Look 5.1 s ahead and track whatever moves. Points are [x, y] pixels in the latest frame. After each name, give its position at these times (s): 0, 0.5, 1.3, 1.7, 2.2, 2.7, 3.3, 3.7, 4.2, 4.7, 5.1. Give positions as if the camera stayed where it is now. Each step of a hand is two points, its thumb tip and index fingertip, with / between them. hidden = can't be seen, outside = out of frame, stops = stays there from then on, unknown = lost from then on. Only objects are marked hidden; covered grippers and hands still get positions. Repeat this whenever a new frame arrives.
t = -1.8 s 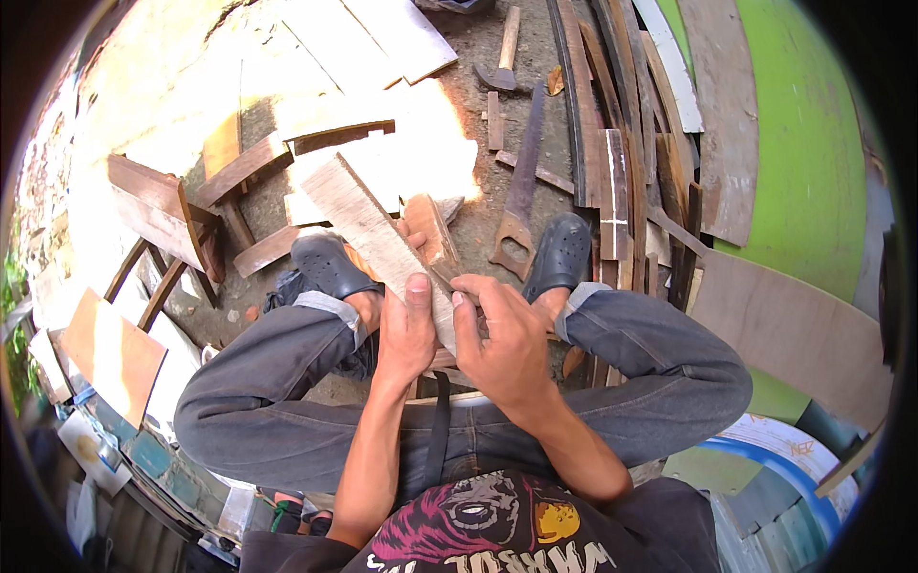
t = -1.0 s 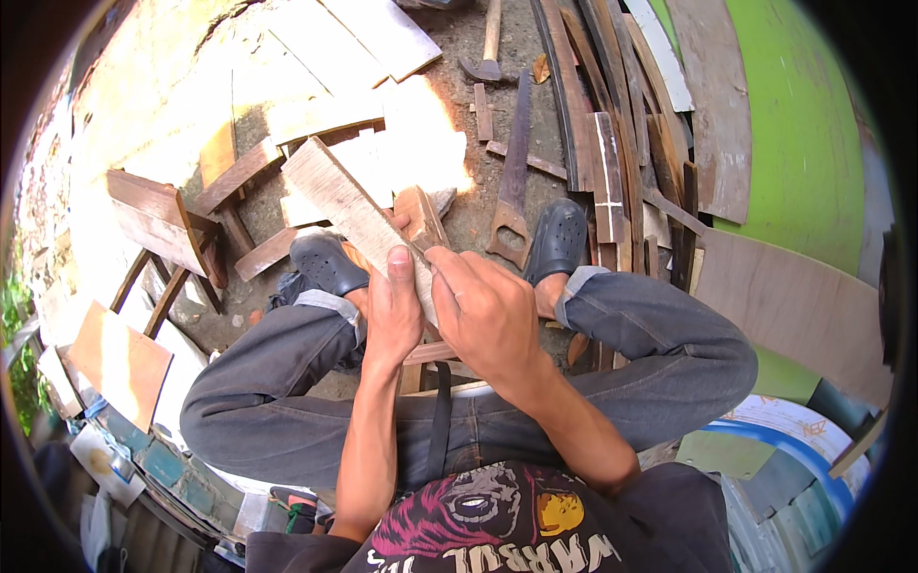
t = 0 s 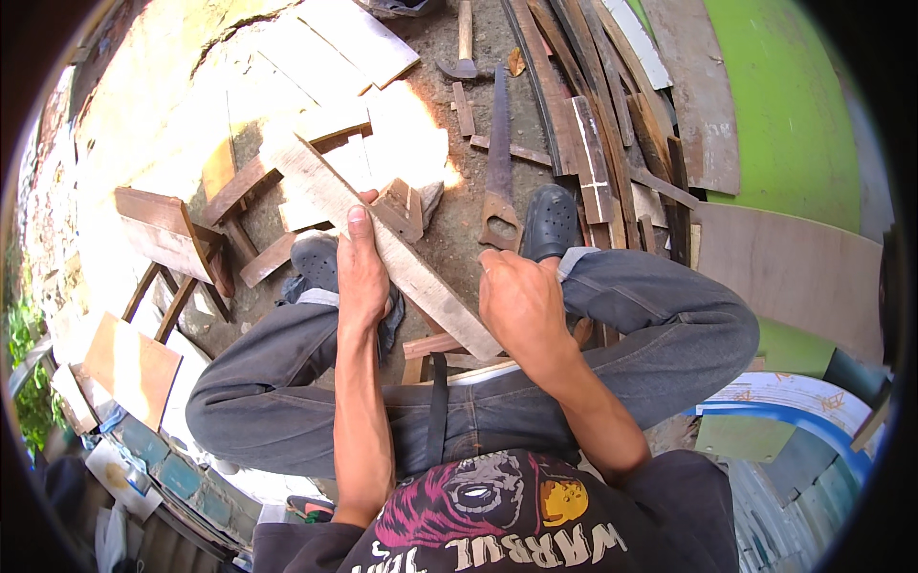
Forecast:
light wooden plank: [384, 249] [373, 244] [380, 231] [384, 226] [512, 171] [422, 188] [443, 178] [408, 230] [386, 245] [390, 245] [387, 252]
thick brown wooden block: [400, 211] [393, 210] [385, 183] [391, 173] [381, 181] [372, 199] [380, 191] [368, 202] [378, 197] [380, 200] [383, 203]
thin metal nail: [398, 232] [393, 223] hidden hidden hidden hidden hidden hidden hidden [432, 210] [425, 191]
left hand: [356, 208]/[383, 199] [351, 210]/[378, 198] [341, 156]/[381, 160] [345, 157]/[388, 155] [334, 168]/[366, 155] [396, 195]/[345, 186] [359, 187]/[351, 171] [345, 191]/[349, 163] [312, 193]/[354, 168] [320, 194]/[356, 174] [326, 203]/[362, 181]
right hand: [488, 274]/[487, 266] [417, 237]/[413, 224] [381, 227]/[408, 184] [387, 225]/[414, 179] [526, 161]/[525, 138] [402, 172]/[409, 173] [426, 180]/[433, 174] [419, 266]/[430, 221] [404, 292]/[419, 237] [402, 277]/[428, 215] [394, 262]/[419, 197]

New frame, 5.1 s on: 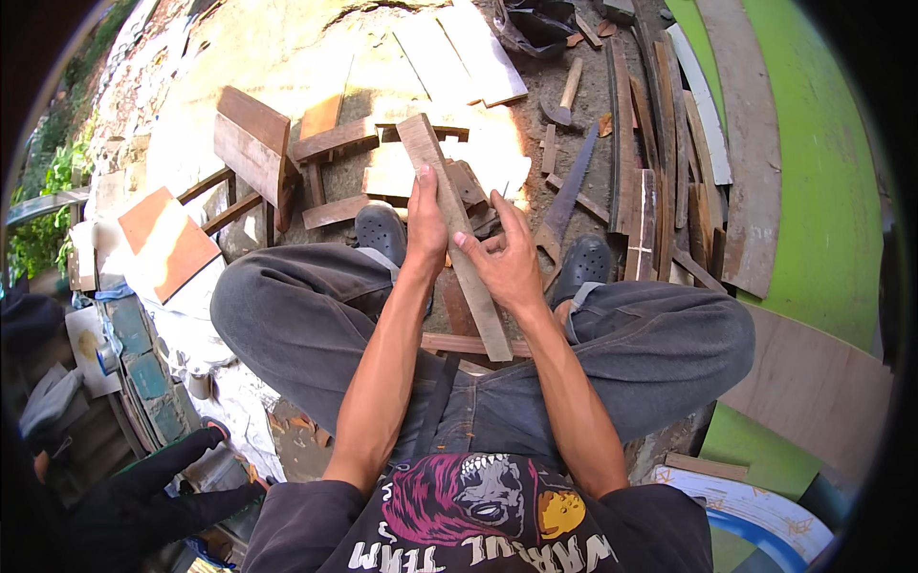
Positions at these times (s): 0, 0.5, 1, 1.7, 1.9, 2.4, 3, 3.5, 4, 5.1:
light wooden plank: [455, 229] [461, 233] [479, 234] [466, 228] [467, 227] [463, 227] [452, 231] [452, 227] [454, 223] [585, 229]
thick brown wooden block: [466, 189] [471, 193] [492, 192] [480, 186] [482, 189] [478, 193] [471, 198] [468, 192] stops
left hand: [423, 168]/[455, 166] [429, 168]/[460, 168] [456, 163]/[476, 165] [445, 160]/[471, 163] [445, 161]/[470, 163] [438, 171]/[461, 167] [437, 207]/[441, 187] [442, 207]/[445, 196] [447, 202]/[444, 193] [471, 236]/[454, 207]
right hand: [459, 237]/[497, 195] [462, 238]/[492, 191] [477, 235]/[502, 200] [468, 231]/[500, 190] [469, 232]/[499, 193] [468, 242]/[496, 201] [473, 287]/[502, 234] [475, 282]/[505, 237] [477, 281]/[506, 241] [587, 234]/[585, 210]

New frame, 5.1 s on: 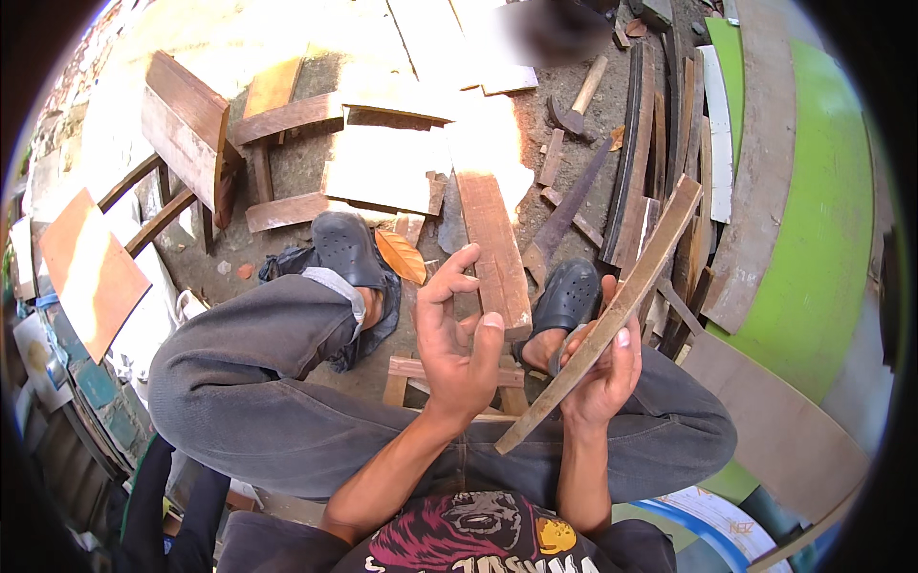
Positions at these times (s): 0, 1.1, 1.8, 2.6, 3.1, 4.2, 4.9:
light wooden plank: [617, 315] [507, 318] [495, 288] [495, 277] [499, 278] [504, 272] [496, 278]
thick brown wooden block: [493, 255] [522, 278] [521, 253] [519, 241] [516, 242] [519, 234] [514, 230]
left hand: [489, 318]/[473, 281] [467, 258]/[503, 255] [472, 229]/[504, 223] [476, 202]/[500, 207] [479, 197]/[500, 207] [485, 187]/[505, 203] [469, 189]/[501, 195]
right hand: [622, 329]/[616, 285] [514, 352]/[551, 303] [505, 323]/[544, 273] [506, 303]/[542, 254] [506, 301]/[543, 250] [508, 295]/[545, 244] [496, 298]/[549, 238]

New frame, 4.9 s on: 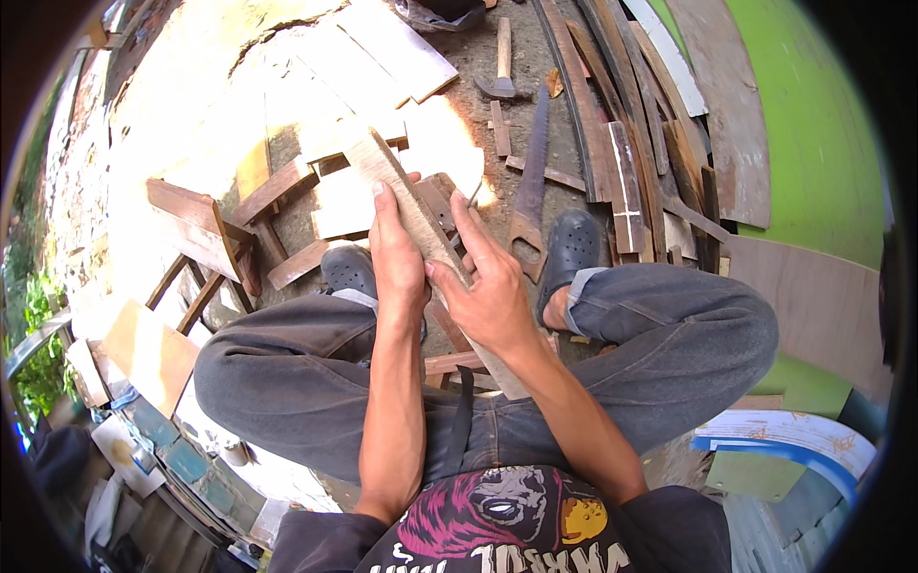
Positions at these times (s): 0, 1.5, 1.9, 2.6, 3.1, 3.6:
light wooden plank: [433, 251] [437, 251] [440, 254] [445, 261] [443, 265] [457, 271]
thick brown wooden block: [439, 205] [438, 202] [440, 202] [433, 189] [425, 179] hidden
left hand: [377, 190]/[422, 182] [386, 179]/[425, 184] [393, 176]/[426, 185] [393, 170]/[423, 177] [393, 169]/[422, 177] [402, 166]/[429, 180]
right hand: [433, 267]/[462, 198] [438, 262]/[457, 200] [448, 250]/[459, 202] [457, 202]/[461, 191] [437, 196]/[441, 191] [444, 197]/[451, 200]

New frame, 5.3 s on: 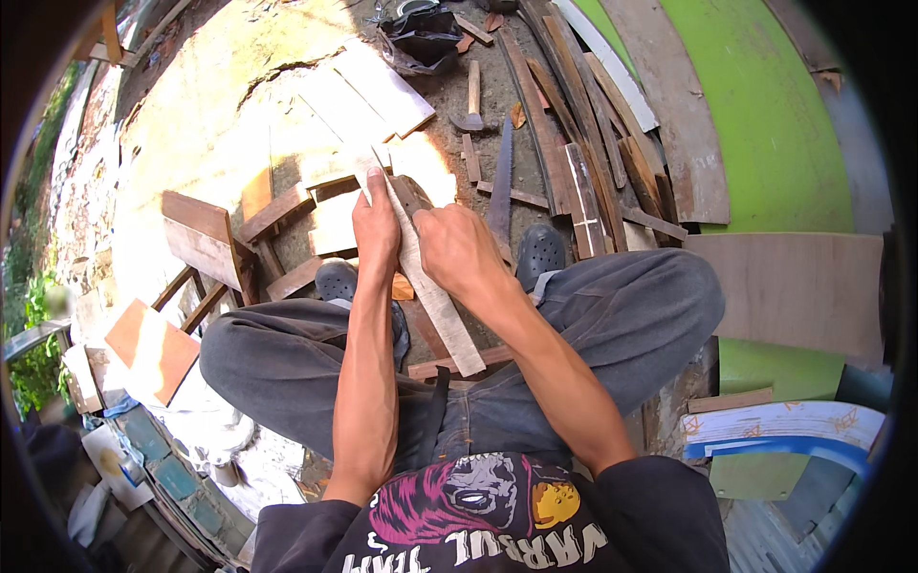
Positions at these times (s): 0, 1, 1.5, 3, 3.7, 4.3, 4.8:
light wooden plank: [416, 261] [498, 253] [488, 256] [493, 198] [517, 182] stops
thick brown wooden block: [409, 198] [413, 208] [409, 199] [347, 233] [423, 209] [422, 222] [421, 221]
left hand: [373, 171]/[393, 182] [376, 188]/[404, 188] [443, 219]/[393, 178] [378, 219]/[323, 213] [442, 205]/[413, 220] [445, 232]/[400, 229] [430, 242]/[399, 220]
right hand: [431, 234]/[433, 236] [529, 249]/[532, 243] [529, 248]/[533, 247] [508, 200]/[523, 197] [516, 205]/[539, 201] [492, 254]/[499, 241] [489, 271]/[497, 260]

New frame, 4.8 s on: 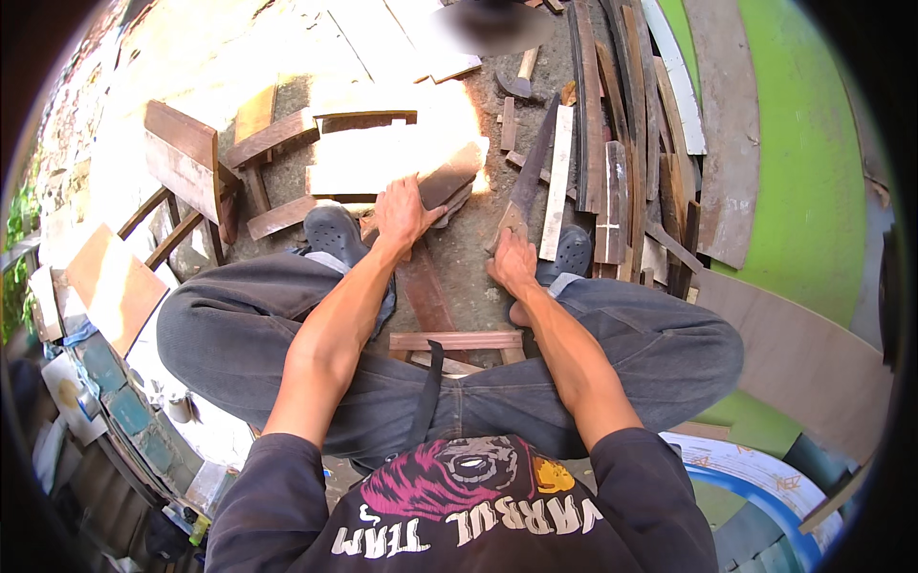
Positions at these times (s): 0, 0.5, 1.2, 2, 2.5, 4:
thick brown wooden block: [438, 183] [426, 183] [435, 160] [441, 151] [441, 162] [439, 168]
hand saw with wooden handle: [525, 186] [555, 179] [513, 190] [502, 199] [498, 193] [520, 215]
left hand: [443, 209]/[413, 177] [428, 203]/[419, 173] [454, 175]/[443, 161] [458, 169]/[459, 155] [464, 186]/[464, 174] [452, 192]/[449, 179]
right hand: [495, 252]/[505, 242] [541, 217]/[549, 220] [527, 254]/[516, 263] [506, 252]/[501, 263] [502, 263]/[501, 272] [535, 290]/[521, 303]

